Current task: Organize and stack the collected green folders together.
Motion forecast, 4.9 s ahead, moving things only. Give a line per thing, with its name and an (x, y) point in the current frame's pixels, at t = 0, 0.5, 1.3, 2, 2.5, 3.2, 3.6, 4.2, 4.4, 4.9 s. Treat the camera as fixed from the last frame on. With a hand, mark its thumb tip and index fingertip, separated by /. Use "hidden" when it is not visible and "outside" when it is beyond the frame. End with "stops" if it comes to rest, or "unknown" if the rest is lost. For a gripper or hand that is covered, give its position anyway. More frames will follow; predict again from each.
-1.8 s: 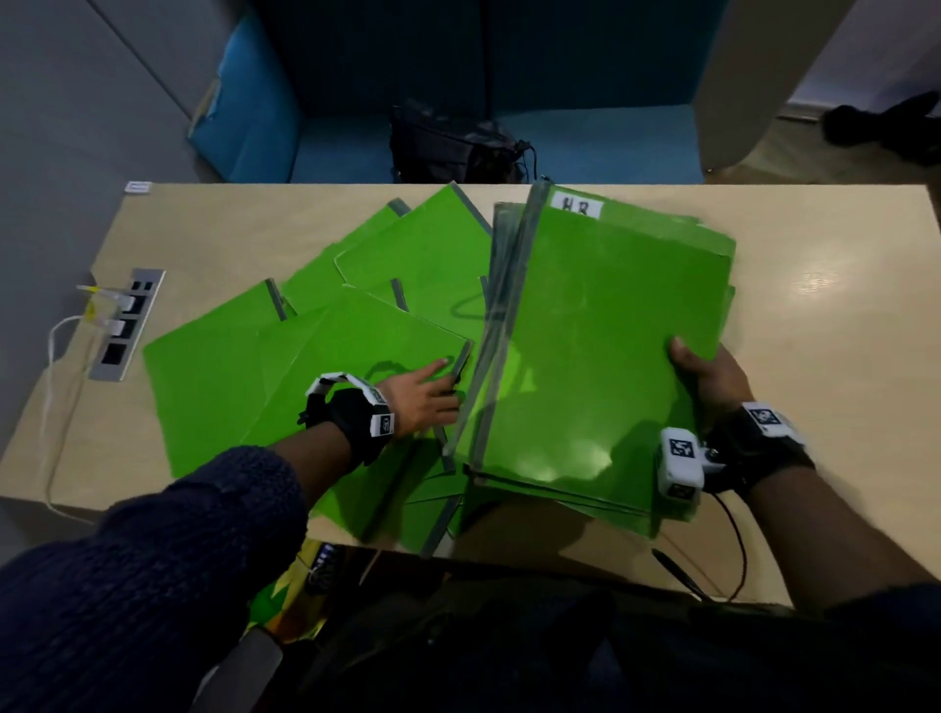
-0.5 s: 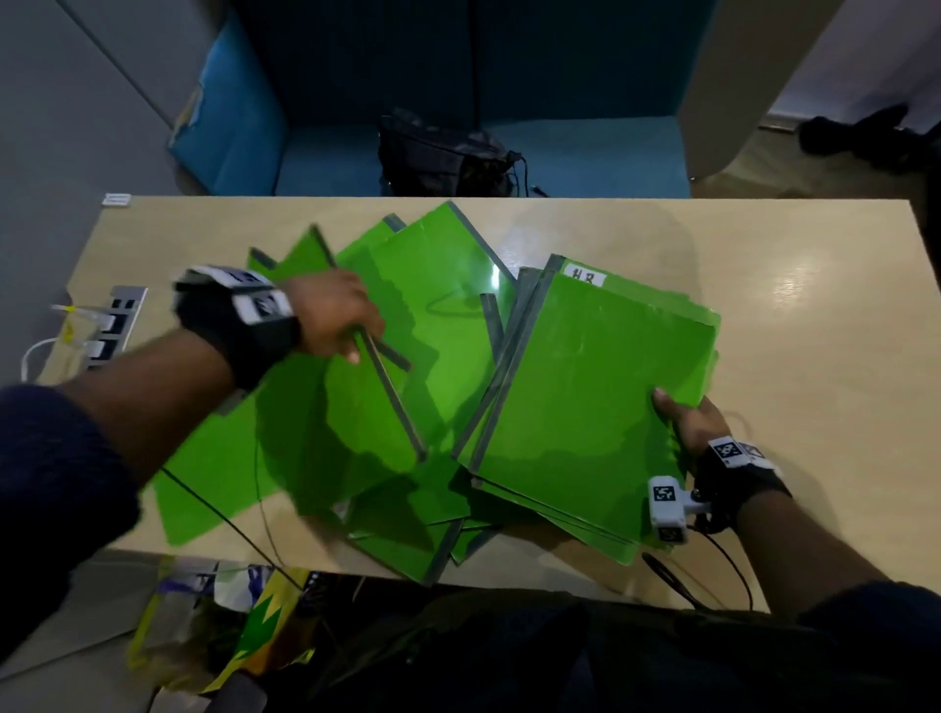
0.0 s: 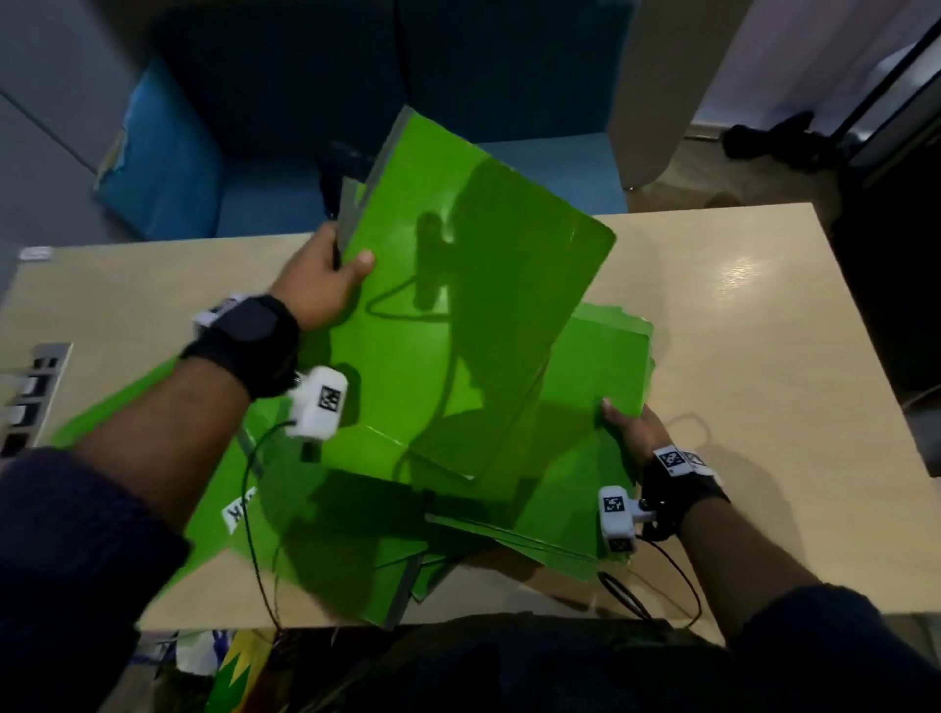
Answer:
stack of green folders: (566, 448) (543, 431) (606, 434) (604, 436) (602, 437) (600, 446) (657, 470) (598, 440) stops
pair of plain green folders: (456, 301) (533, 420) (601, 425) (604, 434) (602, 432) (601, 439) hidden hidden hidden hidden
pair of plain green folders: hidden (346, 411) (382, 454) (357, 437) (368, 449) (574, 147) (577, 381) (599, 427) (606, 434) (610, 429)
left hand: (374, 256)/(360, 244) (463, 381)/(442, 357) (429, 449)/(475, 438) (413, 431)/(456, 432) (422, 415)/(458, 413) (475, 142)/(489, 105) (523, 332)/(487, 353) (513, 392)/(499, 357) (516, 379)/(502, 400) (505, 389)/(518, 352)
right hand: (598, 399)/(606, 398) (623, 388)/(621, 398) (661, 407)/(666, 396) (657, 411)/(668, 404) (658, 412)/(667, 405) (660, 410)/(671, 403) (662, 410)/(673, 404) (676, 402)/(675, 406) (673, 401)/(675, 407) (670, 394)/(673, 413)

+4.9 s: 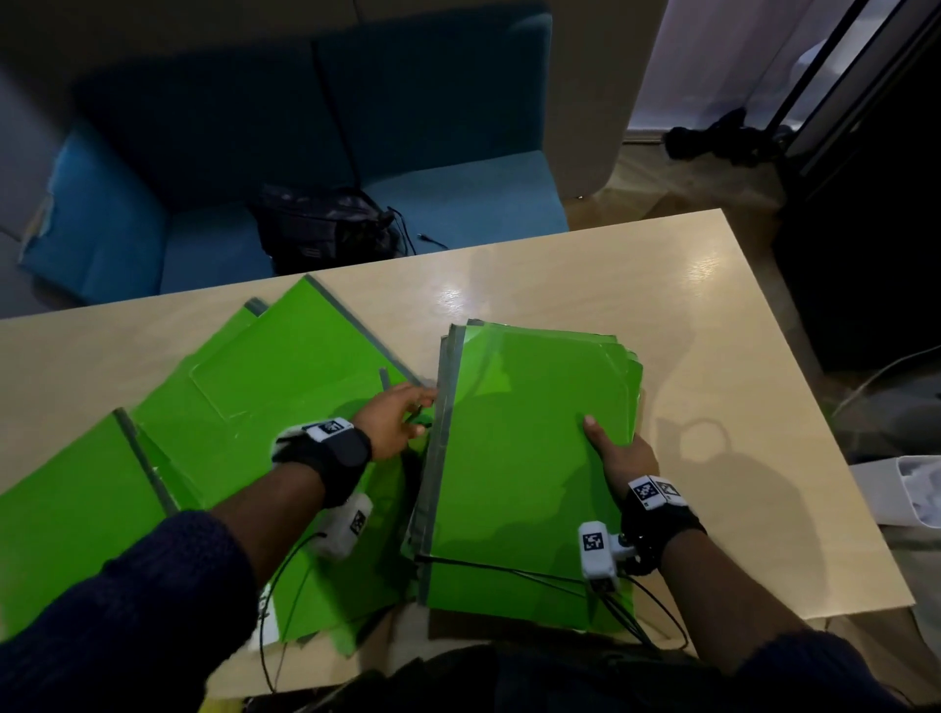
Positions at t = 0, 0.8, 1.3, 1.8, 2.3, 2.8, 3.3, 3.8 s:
stack of green folders: (529, 468) (531, 470) (528, 471) (535, 470) (551, 538) (526, 468) (532, 473) (420, 404)
green folders with long H.R label: (301, 507) (257, 443) (316, 395) (265, 329) (453, 398) (506, 466) (502, 477) (333, 429)
left hand: (425, 428)/(438, 388) (309, 423)/(359, 382) (351, 383)/(393, 349) (299, 290)/(297, 267) (427, 331)/(414, 306) (453, 429)/(422, 375) (459, 448)/(439, 400) (217, 428)/(234, 398)
right hand: (586, 418)/(599, 432) (586, 416)/(600, 431) (586, 417)/(599, 428) (585, 415)/(600, 433) (597, 407)/(594, 439) (614, 410)/(602, 436) (581, 443)/(594, 431) (464, 379)/(485, 366)

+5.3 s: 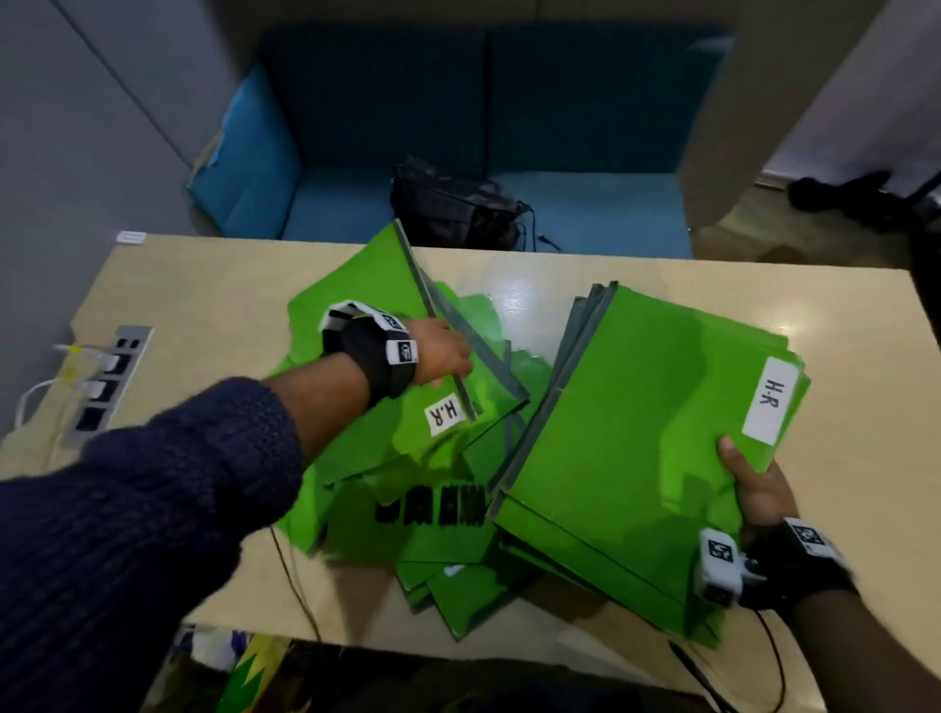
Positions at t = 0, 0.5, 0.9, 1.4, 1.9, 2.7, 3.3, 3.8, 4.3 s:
stack of green folders: (647, 448) (667, 467) (663, 466) (658, 467) (657, 467) (657, 473) stops
green folders with long H.R label: (650, 438) (672, 457) (668, 455) (663, 458) (662, 459) (754, 464) hidden hidden hidden
green folder with small H.R label: (375, 345) (417, 325) (422, 316) (420, 325) (520, 347) (656, 447) (684, 466) (670, 470) (669, 470)
green folders with black scribbles: (404, 507) (404, 507) (404, 507) (404, 507) (404, 507) (404, 507) (404, 507) (434, 447) (412, 452)
left hand: (437, 379)/(458, 369) (464, 404)/(513, 372) (475, 391)/(527, 367) (483, 393)/(521, 381) (560, 280)/(571, 272) (616, 315)/(589, 295) (628, 380)/(620, 355) (455, 435)/(521, 408) (448, 430)/(485, 367)
right hand: (714, 438)/(709, 431) (742, 452)/(739, 462) (740, 454)/(730, 464) (735, 457)/(736, 463) (733, 458)/(735, 465) (749, 460)/(743, 473) (738, 461)/(747, 463) (732, 460)/(737, 463) (738, 462)/(735, 464)

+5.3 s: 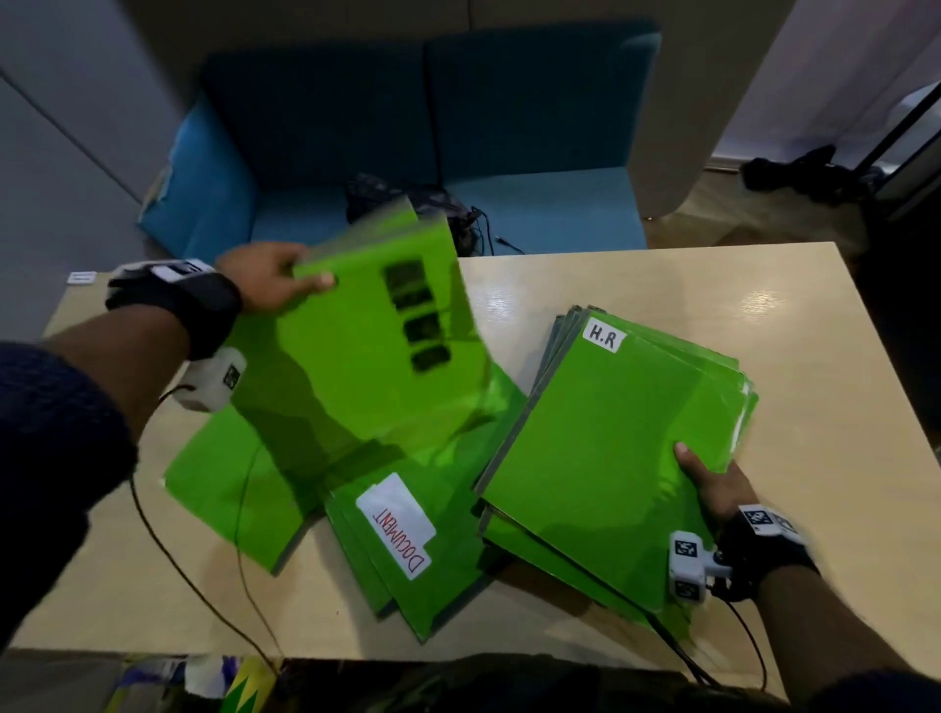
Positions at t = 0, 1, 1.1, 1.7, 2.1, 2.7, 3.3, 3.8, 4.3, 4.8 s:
stack of green folders: (615, 459) (619, 464) (613, 464) (622, 454) (623, 455) (620, 461) (642, 510) (612, 464) (625, 456) (581, 426)
green folders with black scribbles: (368, 345) (616, 453) (614, 453) (625, 448) (626, 451) (621, 449) (690, 445) hidden hidden hidden
green folders with DOCUMENT label: (426, 507) (426, 507) (426, 507) (426, 508) (418, 539) (367, 350) (739, 443) (705, 441) (690, 445) (565, 427)
bunch of plain green folders: (243, 478) (243, 478) (243, 478) (243, 478) (243, 478) (243, 478) (243, 478) (243, 478) (243, 478) (325, 415)
left hand: (338, 286)/(322, 270) (541, 412)/(532, 381) (510, 418)/(511, 389) (374, 490)/(311, 496) (386, 510)/(350, 521) (283, 238)/(286, 206) (620, 283)/(633, 234) (546, 399)/(511, 389) (523, 412)/(524, 382) (386, 487)/(367, 443)
right hand: (673, 440)/(689, 445) (682, 440)/(692, 448) (681, 440)/(692, 444) (683, 435)/(701, 446) (683, 438)/(701, 446) (675, 441)/(688, 446) (689, 443)/(689, 452) (708, 430)/(696, 441) (681, 459)/(685, 444) (629, 410)/(638, 401)

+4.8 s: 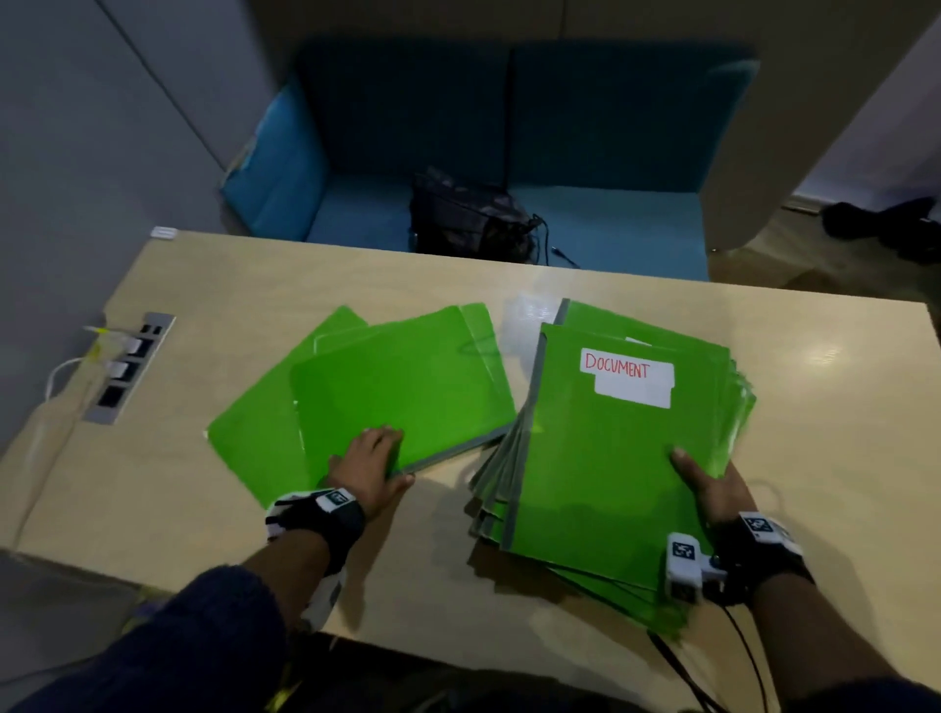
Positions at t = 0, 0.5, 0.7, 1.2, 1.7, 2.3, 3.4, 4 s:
bunch of plain green folders: (368, 397) (363, 394) (354, 381) (325, 403) (315, 356) (487, 176) (612, 432) (620, 432)
left hand: (411, 478)/(399, 431) (422, 441)/(429, 412) (380, 429)/(400, 386) (368, 463)/(355, 426) (333, 395)/(338, 360) (439, 195)/(438, 152) (554, 409)/(524, 329) (557, 406)/(532, 349)
right hand: (673, 445)/(682, 437) (676, 455)/(680, 444) (679, 448)/(684, 447) (674, 455)/(683, 451) (678, 454)/(684, 453) (675, 451)/(685, 449) (730, 456)/(681, 458) (690, 483)/(688, 460)

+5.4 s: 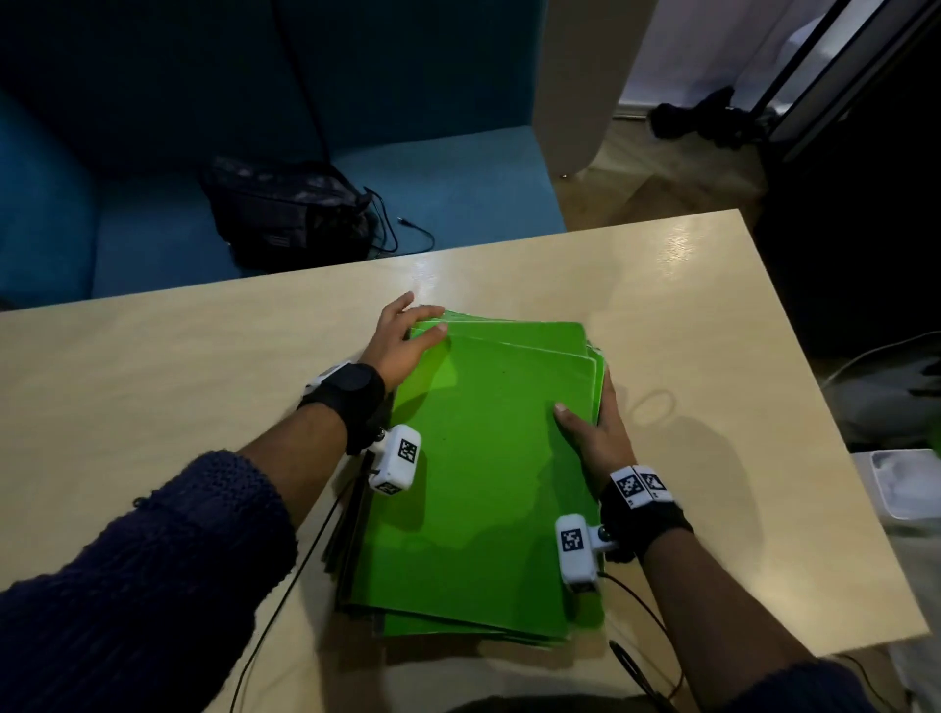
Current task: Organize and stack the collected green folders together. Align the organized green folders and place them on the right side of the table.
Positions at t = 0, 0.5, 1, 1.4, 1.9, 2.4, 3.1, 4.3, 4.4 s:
stack of green folders: (478, 478) (466, 490) (464, 503) (376, 360) (349, 448) (356, 412) (350, 405) (367, 402) (368, 392)
left hand: (442, 325)/(439, 303) (433, 343)/(416, 323) (379, 378)/(388, 396) (235, 366)/(219, 320) (253, 464)/(134, 336) (148, 354)/(132, 297) (101, 316)/(137, 317) (216, 419)/(222, 370) (283, 427)/(260, 384)
right hand: (551, 405)/(597, 362) (529, 401)/(585, 354) (512, 401)/(537, 377) (481, 329)/(556, 255) (515, 363)/(537, 260) (495, 283)/(508, 207) (516, 252)/(476, 288) (481, 387)/(500, 320) (473, 385)/(499, 315)

